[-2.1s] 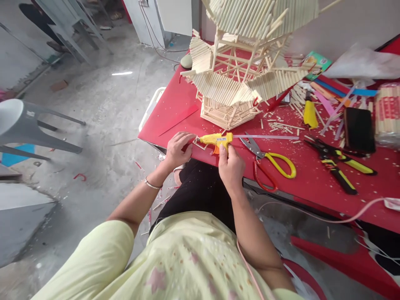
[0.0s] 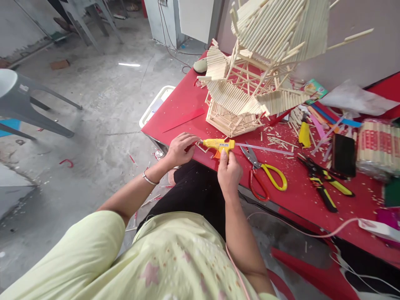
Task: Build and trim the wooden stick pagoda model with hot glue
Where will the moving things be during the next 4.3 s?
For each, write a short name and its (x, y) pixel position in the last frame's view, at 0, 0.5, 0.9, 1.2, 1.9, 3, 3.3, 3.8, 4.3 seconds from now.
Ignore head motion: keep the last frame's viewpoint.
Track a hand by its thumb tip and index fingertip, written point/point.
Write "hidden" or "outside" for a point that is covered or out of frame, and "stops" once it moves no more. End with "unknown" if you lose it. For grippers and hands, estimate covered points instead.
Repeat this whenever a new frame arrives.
left hand: (193, 147)/(201, 141) (194, 147)/(201, 141) (193, 148)/(201, 141) (193, 148)/(202, 141) (193, 153)/(204, 134) stops

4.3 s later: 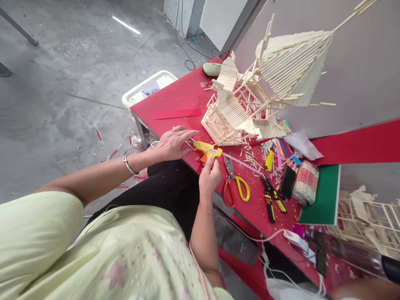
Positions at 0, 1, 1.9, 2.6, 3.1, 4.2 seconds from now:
left hand: (190, 148)/(197, 133) (191, 148)/(206, 129) (188, 144)/(206, 130) stops

